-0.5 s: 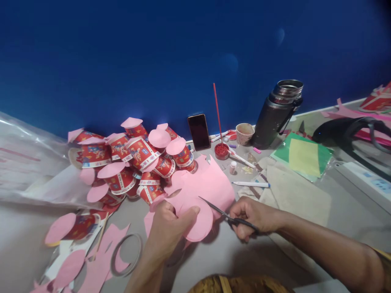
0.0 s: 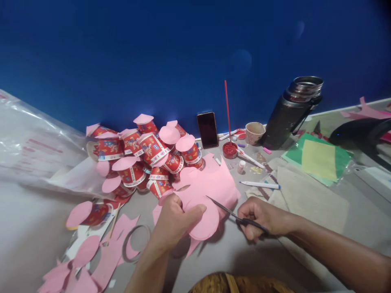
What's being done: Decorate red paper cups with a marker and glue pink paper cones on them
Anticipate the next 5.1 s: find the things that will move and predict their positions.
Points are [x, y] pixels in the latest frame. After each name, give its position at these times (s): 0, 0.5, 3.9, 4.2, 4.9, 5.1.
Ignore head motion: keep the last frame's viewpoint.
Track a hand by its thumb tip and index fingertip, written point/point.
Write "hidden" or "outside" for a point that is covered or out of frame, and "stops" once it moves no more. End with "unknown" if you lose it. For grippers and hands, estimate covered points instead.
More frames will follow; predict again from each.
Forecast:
pink paper circle: [204, 219] [203, 223] [198, 215] [198, 204] [203, 204] [203, 203]
pink paper sheet with cut edges: [220, 184] [219, 189] [215, 202] [212, 188] [218, 186] [218, 186]
right hand: [242, 243]/[248, 235] [243, 247]/[248, 239] [242, 242]/[250, 236] [243, 234]/[249, 232] [240, 232]/[247, 230] [241, 230]/[246, 229]

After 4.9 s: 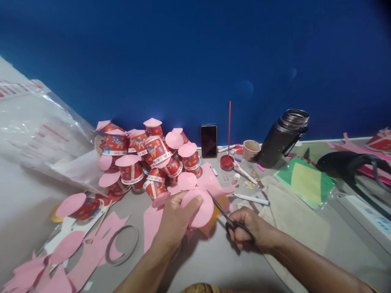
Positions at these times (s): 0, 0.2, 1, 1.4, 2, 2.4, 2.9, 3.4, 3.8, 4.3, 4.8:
black-handled scissors: [230, 221] [230, 220] [230, 221] [230, 222] [231, 223] [232, 225] [231, 227] stops
pink paper circle: [198, 208] [197, 207] [197, 208] [198, 210] [197, 211] [198, 215] [197, 219] [197, 223] [198, 226] [197, 224] [198, 228]
pink paper sheet with cut edges: [216, 190] [215, 189] [218, 194] [219, 198] [221, 201] [223, 208] stops
left hand: [204, 197]/[198, 206] [203, 196]/[198, 205] [204, 197]/[199, 204] [204, 198]/[202, 205] [206, 203]/[203, 209] [207, 207]/[204, 213] [209, 212]/[206, 219] [207, 216]/[203, 226] [206, 220]/[202, 228] [207, 217]/[202, 226] [207, 218]/[199, 232]
right hand: [228, 240]/[235, 240] [230, 240]/[235, 239] [231, 241]/[235, 239] [230, 243]/[235, 241] [232, 246]/[237, 243] [232, 249]/[237, 244] [233, 255]/[238, 247] [233, 255]/[238, 248] [233, 256]/[238, 247] [232, 254]/[239, 247] [234, 260]/[239, 253]

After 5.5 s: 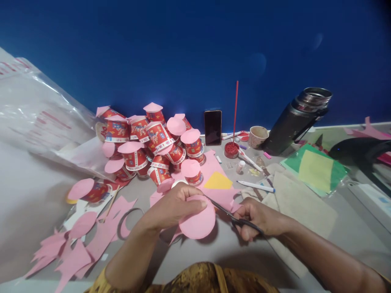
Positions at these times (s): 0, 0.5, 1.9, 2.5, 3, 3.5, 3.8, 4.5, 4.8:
black-handled scissors: [234, 217] [242, 217] [242, 190] [232, 219] [231, 222] [230, 222] [230, 222] [242, 198] [249, 189]
pink paper circle: [198, 217] [201, 218] [221, 204] [203, 216] [201, 220] [201, 220] [201, 220] [221, 215] [227, 202]
left hand: [208, 208]/[204, 216] [214, 207]/[208, 217] [219, 196]/[218, 200] [208, 200]/[205, 202] [206, 204]/[207, 207] [207, 205]/[207, 207] [207, 205]/[207, 205] [226, 203]/[222, 193] [208, 192]/[216, 203]
right hand: [238, 245]/[244, 238] [257, 248]/[249, 240] [224, 209]/[228, 201] [234, 250]/[232, 239] [235, 250]/[232, 241] [232, 247]/[234, 240] [228, 247]/[236, 239] [227, 220]/[231, 209] [235, 207]/[232, 199]

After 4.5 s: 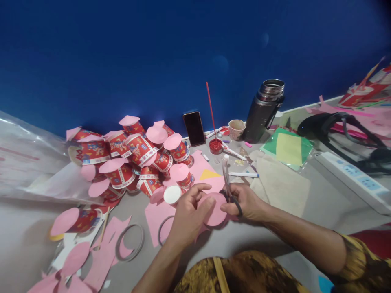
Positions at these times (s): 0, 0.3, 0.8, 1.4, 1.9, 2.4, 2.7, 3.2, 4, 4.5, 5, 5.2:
black-handled scissors: [228, 189] [232, 179] [242, 185] [262, 186] [259, 190] stops
pink paper circle: [213, 209] [216, 196] [211, 203] [210, 201] [211, 204] [209, 209] [209, 207] [213, 202] stops
left hand: [214, 197]/[211, 189] [197, 191]/[207, 200] [211, 203]/[210, 208] [216, 206]/[209, 201] [214, 210]/[207, 200] [213, 211]/[208, 202] [213, 210]/[208, 204] [217, 207]/[211, 200] [217, 204]/[216, 204] stops
right hand: [219, 212]/[222, 202] [223, 199]/[221, 192] [243, 192]/[255, 190] [262, 195]/[268, 189] [265, 197]/[274, 194] [269, 198]/[280, 196] [270, 199]/[279, 196] [243, 199]/[234, 184] [215, 204]/[216, 192] [217, 202]/[222, 202] stops

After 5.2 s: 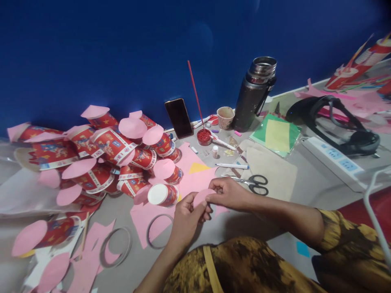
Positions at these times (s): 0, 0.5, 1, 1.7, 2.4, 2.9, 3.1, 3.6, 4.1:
pink paper circle: [203, 197] [204, 198] [204, 198] [209, 201] [210, 202] [209, 202] [209, 203] [202, 196] [204, 198]
left hand: [209, 200]/[207, 202] [209, 200]/[207, 205] [210, 203]/[207, 210] [212, 206]/[210, 212] [214, 207]/[212, 213] [213, 207]/[212, 212] [213, 207]/[212, 213] [207, 200]/[206, 204] [203, 198]/[202, 209]
right hand: [207, 199]/[214, 197] [208, 200]/[214, 199] [208, 202]/[213, 200] [215, 208]/[207, 199] [216, 209]/[204, 198] [218, 208]/[204, 197] [216, 210]/[203, 198] [213, 195]/[210, 191] [217, 190]/[211, 197]

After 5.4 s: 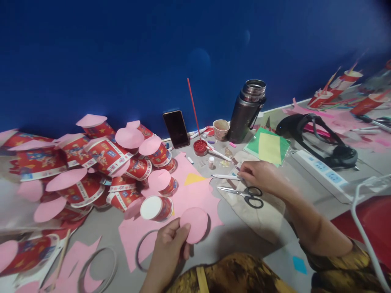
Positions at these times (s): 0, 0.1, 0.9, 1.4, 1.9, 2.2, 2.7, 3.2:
black-handled scissors: [245, 194] [245, 194] [244, 196] [222, 217] [210, 226] [208, 225] stops
pink paper circle: [194, 225] [195, 225] [192, 216] [179, 204] [185, 202] [185, 201] [183, 203] [184, 207]
left hand: [193, 221]/[191, 238] [193, 221]/[191, 238] [187, 216]/[186, 231] [172, 209]/[174, 226] [180, 203]/[181, 217] [180, 202]/[185, 209] [181, 202]/[184, 211] [182, 203]/[188, 214]
right hand: [241, 173]/[243, 176] [240, 175]/[243, 179] [254, 201]/[255, 200] [224, 233]/[227, 225] [215, 246]/[218, 238] [213, 242]/[216, 239] [216, 238]/[215, 241] [219, 238]/[217, 245]

